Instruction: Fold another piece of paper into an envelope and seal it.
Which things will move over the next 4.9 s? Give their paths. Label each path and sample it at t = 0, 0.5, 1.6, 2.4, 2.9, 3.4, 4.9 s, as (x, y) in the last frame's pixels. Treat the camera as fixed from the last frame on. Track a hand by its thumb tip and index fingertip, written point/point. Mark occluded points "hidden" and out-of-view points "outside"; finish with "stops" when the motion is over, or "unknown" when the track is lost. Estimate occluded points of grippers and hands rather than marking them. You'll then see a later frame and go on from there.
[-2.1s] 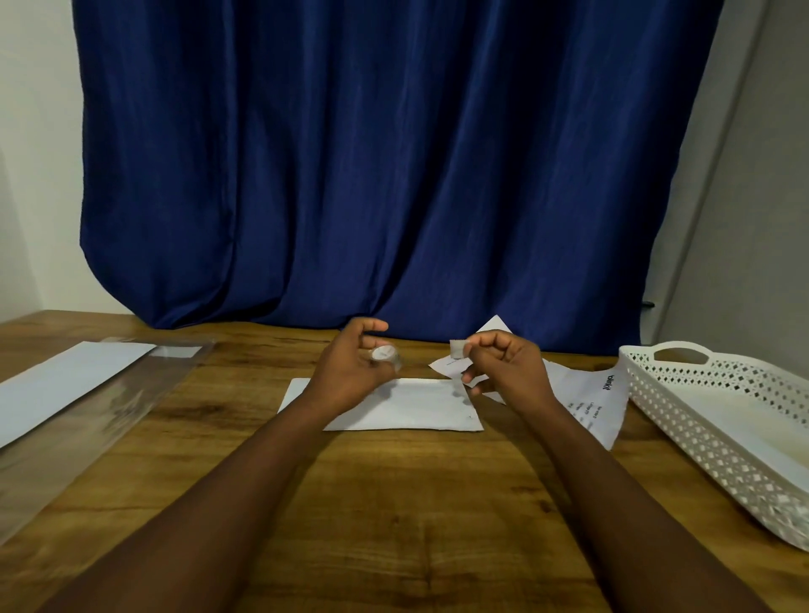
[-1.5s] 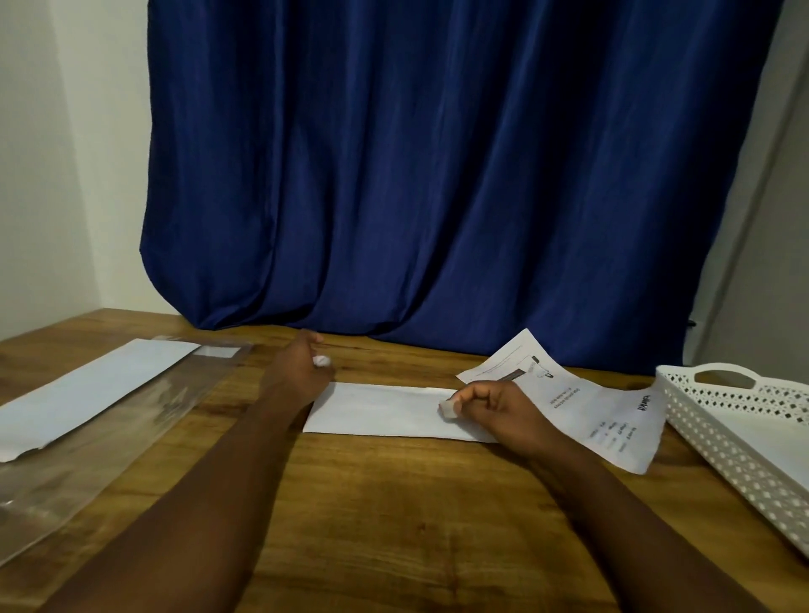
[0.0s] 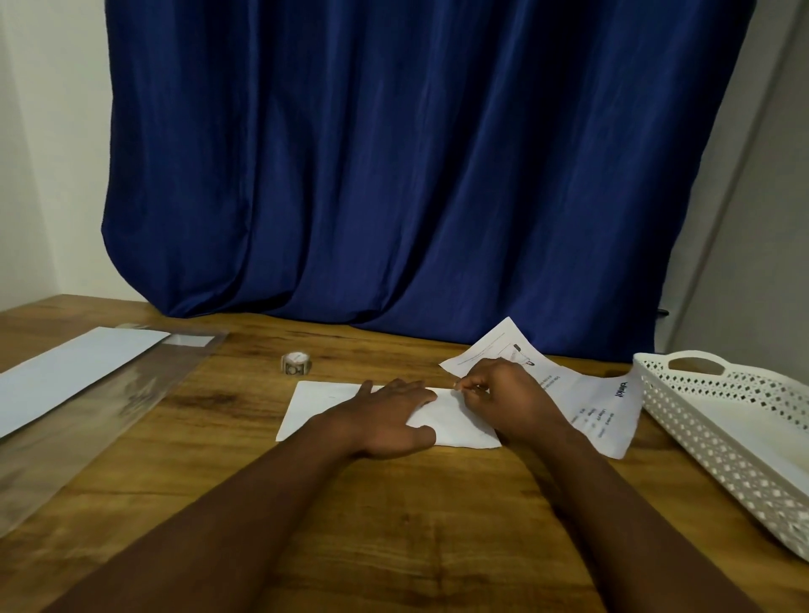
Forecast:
white envelope: (388, 415) (388, 415) (388, 415) (388, 415) (435, 429) (467, 355) (791, 460)
small stamp sticker: (460, 394) (456, 401) (454, 402) (458, 400) (504, 425) (531, 395) outside
left hand: (435, 429)/(439, 390) (433, 432)/(437, 394) (433, 427)/(436, 393) (438, 430)/(429, 383) (459, 471)/(472, 373) (454, 407)/(450, 324) (467, 444)/(468, 396)
right hand: (460, 385)/(457, 380) (456, 395)/(451, 394) (463, 404)/(451, 392) (477, 390)/(471, 394) (453, 388)/(453, 391) (492, 354)/(500, 360) (761, 365)/(772, 359)

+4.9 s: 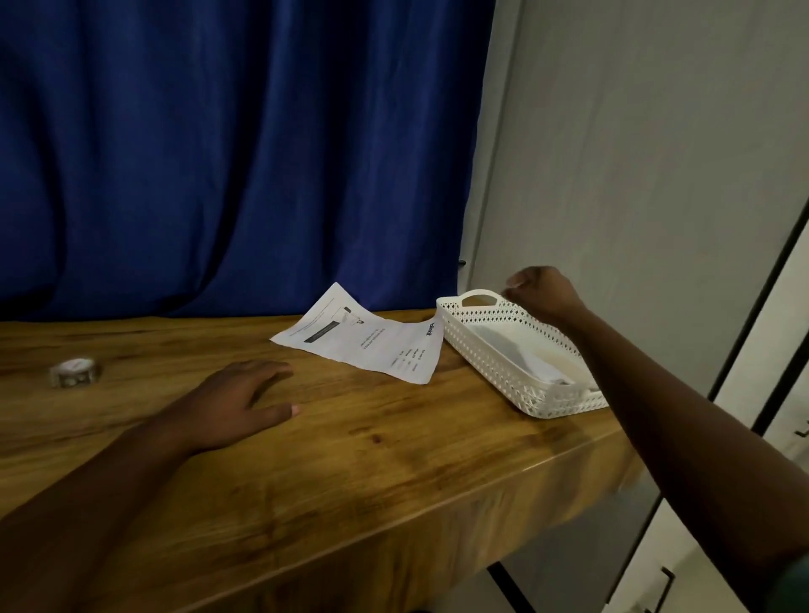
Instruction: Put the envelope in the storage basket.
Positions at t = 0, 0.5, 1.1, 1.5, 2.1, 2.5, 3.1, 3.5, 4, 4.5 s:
printed sheet of paper: (364, 339) (342, 325) (241, 360) (234, 399) (241, 394) (240, 372) (186, 414) (205, 415) (214, 414) (232, 416)
left hand: (297, 406)/(296, 362) (257, 384)/(250, 337) (217, 344)/(195, 310) (230, 386)/(201, 361) (231, 389)/(211, 360) (231, 385)/(214, 355) (161, 298)/(161, 306) (243, 396)/(219, 346) (244, 398)/(218, 344) (224, 376)/(218, 326)
right hand: (503, 293)/(510, 288) (318, 347)/(341, 326) (242, 392)/(260, 398) (294, 362)/(301, 360) (322, 333)/(341, 345) (311, 334)/(314, 320) (267, 366)/(276, 376) (256, 385)/(268, 398) (261, 371)/(263, 372) (262, 372)/(272, 351)

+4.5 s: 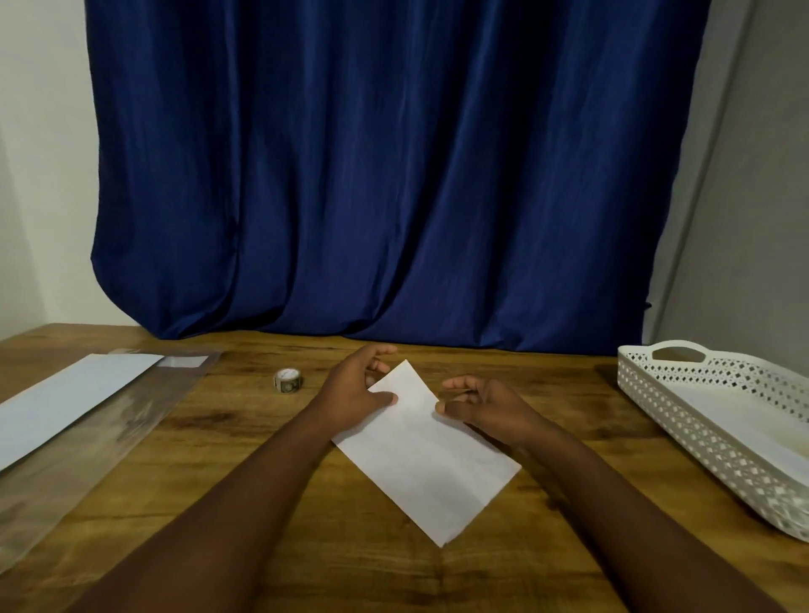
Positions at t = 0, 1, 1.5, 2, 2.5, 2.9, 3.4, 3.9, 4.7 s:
printed sheet of paper: (426, 449) (429, 368) (430, 397) (434, 374) (424, 361) (417, 385) (441, 445) (450, 411) (452, 415)
white envelope: (62, 401) (62, 401) (62, 401) (62, 401) (62, 401) (62, 401) (62, 401) (62, 401) (18, 418)
left hand: (396, 400)/(396, 352) (376, 379)/(374, 358) (387, 366)/(379, 371) (411, 357)/(411, 310) (376, 322)/(377, 303) (353, 313)/(360, 306) (389, 356)/(396, 349) (372, 371)/(375, 351) (57, 438)/outside
right hand: (432, 402)/(440, 382) (484, 385)/(478, 370) (487, 379)/(474, 374) (453, 372)/(458, 343) (488, 354)/(482, 355) (460, 369)/(457, 376) (427, 406)/(422, 403) (443, 395)/(442, 389) (440, 399)/(439, 394)

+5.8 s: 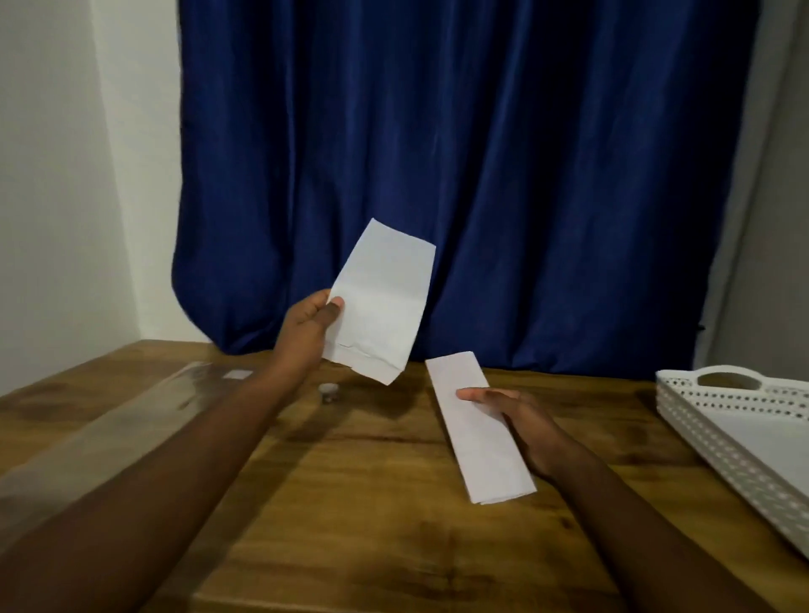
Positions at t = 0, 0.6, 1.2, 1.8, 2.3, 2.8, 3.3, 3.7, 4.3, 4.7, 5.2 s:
printed sheet of paper: (478, 427) (504, 445) (507, 453) (490, 424) (494, 398) (490, 402) (488, 400) (494, 403) (496, 433) (479, 430) (470, 422)
white envelope: (380, 301) (447, 328) (434, 340) (412, 365) (381, 355) (331, 343) (343, 326) (338, 334) (360, 334) (363, 346) (370, 352)
left hand: (337, 299)/(353, 300) (455, 383)/(454, 365) (450, 371)/(443, 355) (446, 337)/(439, 367) (420, 323)/(419, 352) (355, 302)/(354, 341) (371, 295)/(354, 326) (365, 299)/(359, 337) (407, 307)/(358, 333) (410, 319)/(358, 349) (422, 322)/(372, 359)
right hand: (462, 396)/(457, 402) (492, 390)/(492, 388) (489, 385)/(501, 376) (475, 409)/(467, 389) (483, 383)/(499, 332) (483, 384)/(483, 372) (490, 377)/(490, 377) (493, 375)/(493, 371) (477, 397)/(480, 396) (464, 422)/(482, 416) (469, 408)/(475, 415)

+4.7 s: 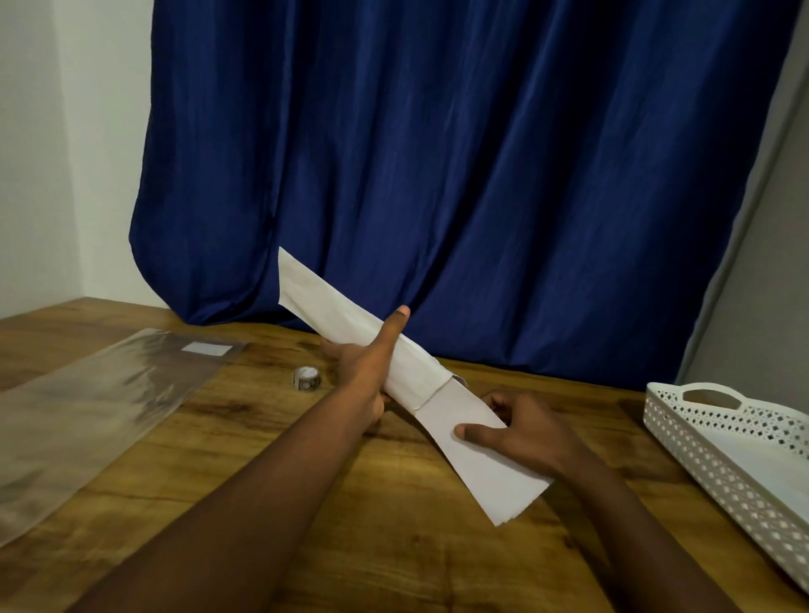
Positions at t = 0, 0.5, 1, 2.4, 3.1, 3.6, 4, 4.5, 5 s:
printed sheet of paper: (470, 436) (459, 425) (461, 414) hidden hidden hidden hidden hidden hidden
white envelope: (364, 335) (375, 344) (397, 306) (378, 318) (419, 327) (419, 329) (421, 324) (408, 320) (423, 318)
left hand: (406, 306)/(339, 335) (422, 312)/(354, 346) (431, 339)/(420, 334) (430, 324)/(423, 323) (444, 335)/(434, 325) (415, 327)/(403, 316) (442, 346)/(424, 328) (429, 341)/(414, 324) (447, 352)/(432, 332)
right hand: (456, 426)/(473, 420) (459, 410)/(465, 418) (469, 389)/(466, 399) (463, 406)/(448, 403) (488, 381)/(476, 381) (504, 376)/(493, 375) (507, 372)/(498, 370) (496, 365)/(473, 371) (502, 372)/(488, 370)

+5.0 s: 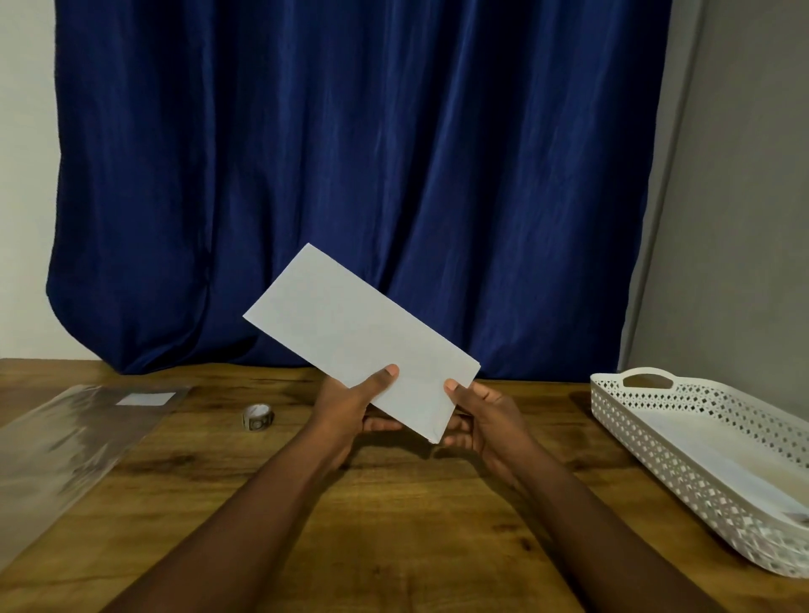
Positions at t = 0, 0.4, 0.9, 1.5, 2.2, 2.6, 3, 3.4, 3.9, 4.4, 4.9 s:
small roll of stamp tape: (258, 417) (258, 417) hidden hidden hidden (355, 385) (391, 406) (405, 416) (426, 407) (420, 402) (415, 408)
white envelope: (364, 340) (371, 336) (387, 404) (403, 426) (409, 433) (402, 441) (333, 468) stops
left hand: (394, 370)/(377, 352) (382, 361)/(364, 348) (294, 339)/(312, 362) (308, 366)/(306, 363) (264, 414)/(264, 390) (367, 380)/(358, 356) (408, 405)/(396, 368) (418, 429)/(419, 371) (432, 417)/(411, 365) (425, 413)/(422, 404) (422, 426)/(421, 411)
right hand: (448, 383)/(437, 382) (448, 383)/(446, 386) (460, 416)/(452, 412) (488, 429)/(480, 428) (484, 419)/(494, 429) (476, 438)/(481, 440) (424, 463)/(432, 455) (427, 403)/(422, 409) (438, 406)/(429, 402) (442, 405)/(433, 392) (430, 408)/(428, 402)

